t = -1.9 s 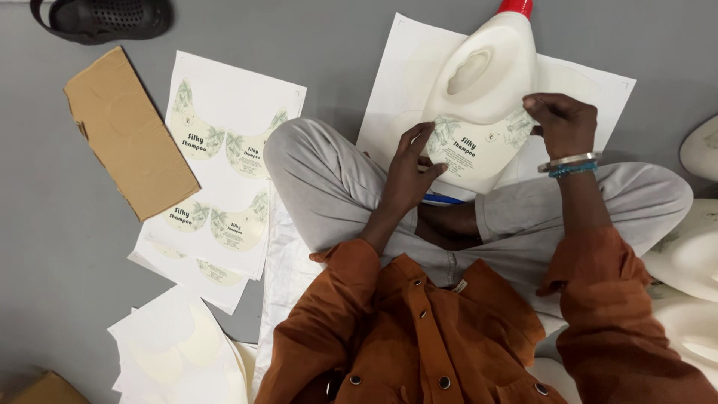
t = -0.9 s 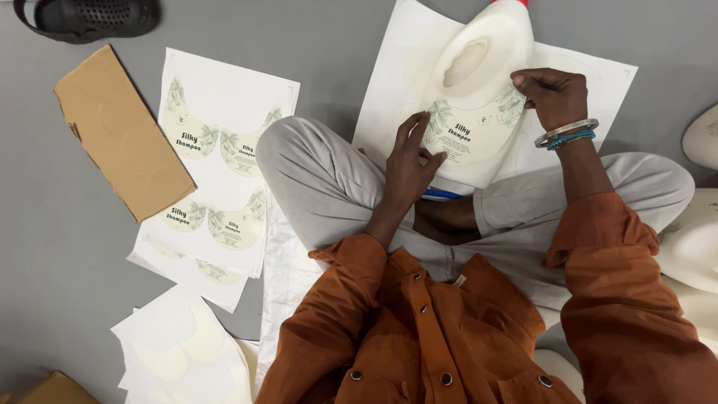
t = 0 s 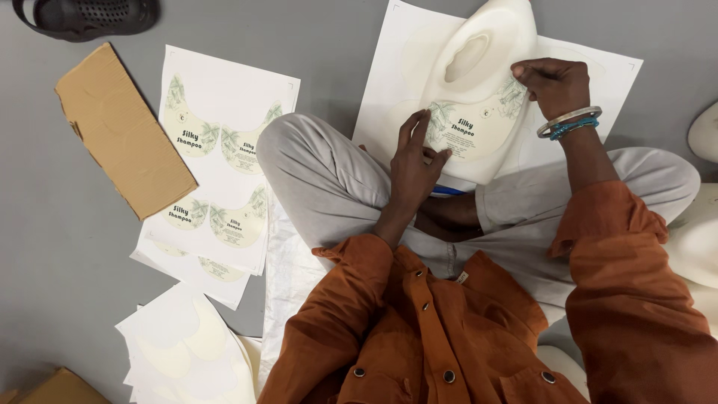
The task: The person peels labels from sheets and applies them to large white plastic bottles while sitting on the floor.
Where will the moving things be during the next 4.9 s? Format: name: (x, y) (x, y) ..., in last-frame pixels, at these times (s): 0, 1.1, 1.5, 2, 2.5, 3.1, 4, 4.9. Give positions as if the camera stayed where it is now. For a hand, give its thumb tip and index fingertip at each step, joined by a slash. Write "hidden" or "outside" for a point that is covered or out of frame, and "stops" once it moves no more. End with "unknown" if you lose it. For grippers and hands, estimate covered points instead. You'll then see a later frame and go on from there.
white plastic bottle with red cap: (479, 90) (479, 90) (479, 90) (479, 90) (479, 90) (479, 90) (483, 74) (476, 86)
left hand: (450, 152)/(428, 111) (475, 158)/(443, 117) (467, 159)/(429, 119) (468, 153)/(436, 95) (467, 162)/(423, 108) (467, 160)/(429, 104) (434, 168)/(427, 108) (479, 165)/(452, 115)
right hand: (515, 68)/(516, 66) (524, 68)/(524, 64) (525, 69)/(527, 66) (524, 70)/(526, 66) (523, 73)/(524, 68) (526, 65)/(532, 63) (480, 78)/(518, 42) (497, 49)/(530, 17)

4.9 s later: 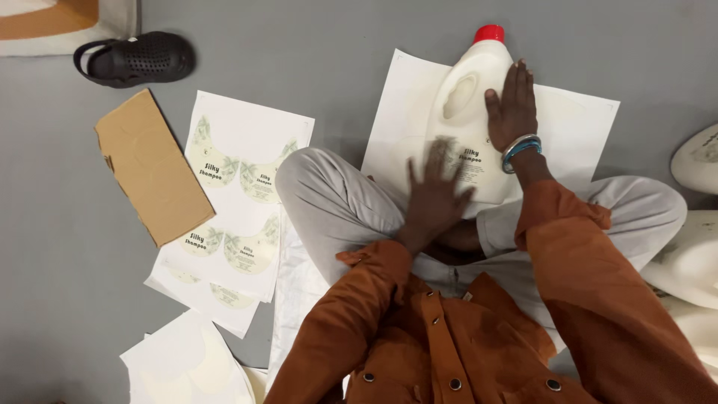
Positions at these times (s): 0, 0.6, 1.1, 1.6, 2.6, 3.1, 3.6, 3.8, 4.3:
white plastic bottle with red cap: (471, 118) (474, 114) (478, 109) (477, 113) (502, 125) (501, 119) (499, 116) (510, 139) (517, 118)
left hand: (479, 188)/(452, 144) (464, 151)/(447, 123) (443, 170)/(418, 148) (469, 198)/(446, 128) (452, 162)/(438, 116) (442, 160)/(428, 124) (464, 161)/(444, 106) (469, 223)/(456, 164) (464, 228)/(466, 210)
right hand: (488, 88)/(515, 62) (509, 89)/(521, 72) (518, 127)/(531, 113) (503, 161)/(518, 138) (522, 169)/(539, 111) (534, 169)/(544, 122) (488, 196)/(523, 163) (498, 170)/(539, 138) (553, 172)/(589, 139)

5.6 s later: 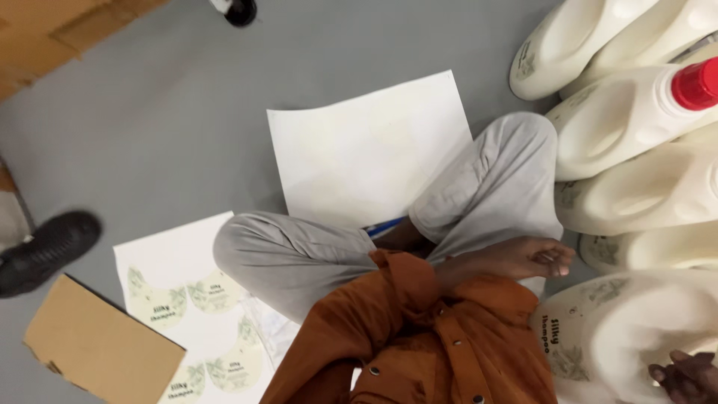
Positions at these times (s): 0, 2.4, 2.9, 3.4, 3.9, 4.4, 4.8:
white plastic bottle with red cap: hidden outside (472, 63) (372, 157) (355, 173) (378, 160) (378, 160)
left hand: (561, 272)/(571, 250) (438, 172)/(382, 163) (408, 153)/(375, 160) (356, 211)/(339, 207) (348, 239)/(330, 226) (239, 382)/outside (241, 387)/outside
right hand: (593, 334)/(601, 322) outside (481, 59)/(487, 44) (378, 136)/(381, 134) (382, 147)/(385, 140) (298, 257)/(294, 256) (247, 389)/(242, 387)

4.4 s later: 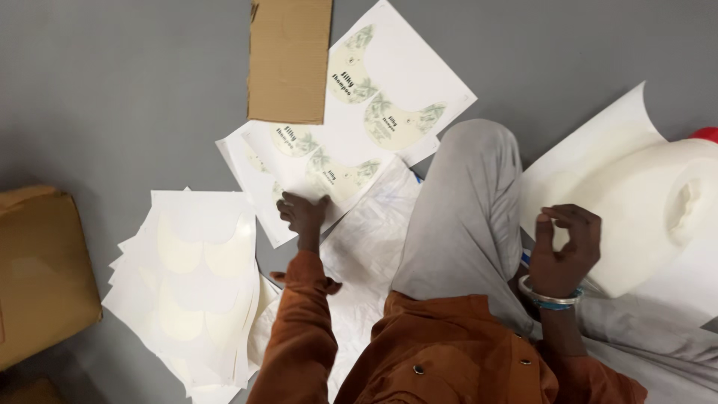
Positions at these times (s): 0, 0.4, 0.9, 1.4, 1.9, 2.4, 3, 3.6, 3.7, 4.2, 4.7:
white plastic bottle with red cap: (651, 211) (651, 211) (651, 211) (651, 211) (651, 211) (651, 211) (651, 211) (651, 211) (651, 211) (651, 211) (696, 220)
Silky Shampoo label: (338, 177) (338, 177) (300, 172) (342, 189) (338, 201) (332, 197) (348, 161) (455, 175) (501, 238) (586, 303) (606, 300)
sheet of shampoo labels: (357, 114) (358, 116) (338, 123) (348, 131) (346, 138) (335, 146) (309, 151) (345, 168) stops
left hand: (330, 195)/(286, 190) (328, 199)/(293, 200) (296, 183)/(307, 190) (340, 200)/(347, 199) (343, 201)/(354, 201) (333, 221)/(338, 213) (323, 246)/(316, 237) (337, 263)/(380, 258) (346, 251)/(402, 243) (469, 280)/(461, 255) (482, 272)/(475, 248)
right hand: (547, 215)/(549, 212) (392, 235)/(392, 229) (331, 208)/(326, 190) (351, 201)/(355, 185) (352, 201)/(357, 194) (352, 195)/(356, 193) (372, 138)/(375, 137) (414, 192)/(412, 189) (433, 243)/(433, 233) outside outside

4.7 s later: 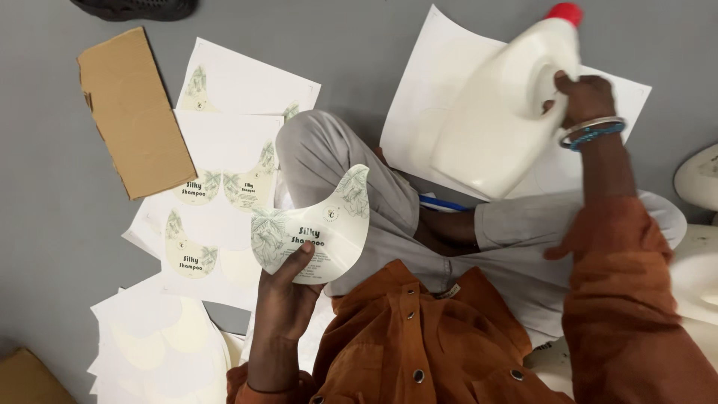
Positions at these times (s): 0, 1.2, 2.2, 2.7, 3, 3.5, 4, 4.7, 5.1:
white plastic bottle with red cap: (510, 104) (473, 118) stops
Silky Shampoo label: (312, 236) (431, 187) (483, 165) (474, 158) stops
left hand: (307, 246)/(310, 226) (423, 204)/(426, 183) (448, 178)/(438, 167) (440, 170)/(426, 159) (442, 171)/(425, 160) (442, 172)/(422, 158) stops
right hand: (556, 72)/(556, 84) (549, 125)/(528, 124) (524, 119)/(529, 127) (514, 112)/(513, 121) (511, 111)/(512, 121) (510, 112)/(511, 121) (511, 111)/(512, 120) (506, 113)/(510, 117) (506, 117)/(516, 106)

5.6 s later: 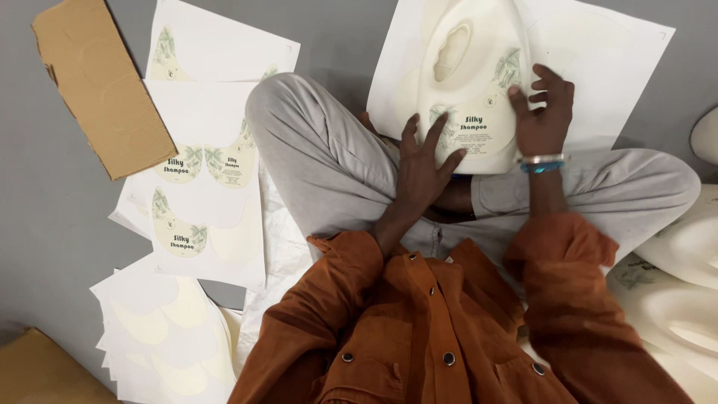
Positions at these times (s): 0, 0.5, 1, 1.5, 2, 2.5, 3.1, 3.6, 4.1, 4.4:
white plastic bottle with red cap: (473, 79) (473, 79) (473, 79) (473, 79) (467, 71) (473, 72) (483, 69) (476, 62) (475, 76) (474, 77)
left hand: (465, 151)/(445, 114) (467, 152)/(447, 109) (465, 154)/(452, 111) (459, 155)/(465, 121) (457, 153)/(463, 118) (462, 155)/(453, 112) (471, 161)/(440, 102) (457, 146)/(408, 103) (441, 140)/(419, 107) (440, 144)/(418, 108)
right hand: (511, 89)/(534, 68) (477, 122)/(510, 88) (518, 76)/(534, 55) (509, 49)/(524, 36) (486, 114)/(530, 80) (498, 121)/(537, 81) (468, 122)/(504, 82) (474, 94)/(508, 51) (439, 159)/(458, 114) (452, 149)/(479, 105)

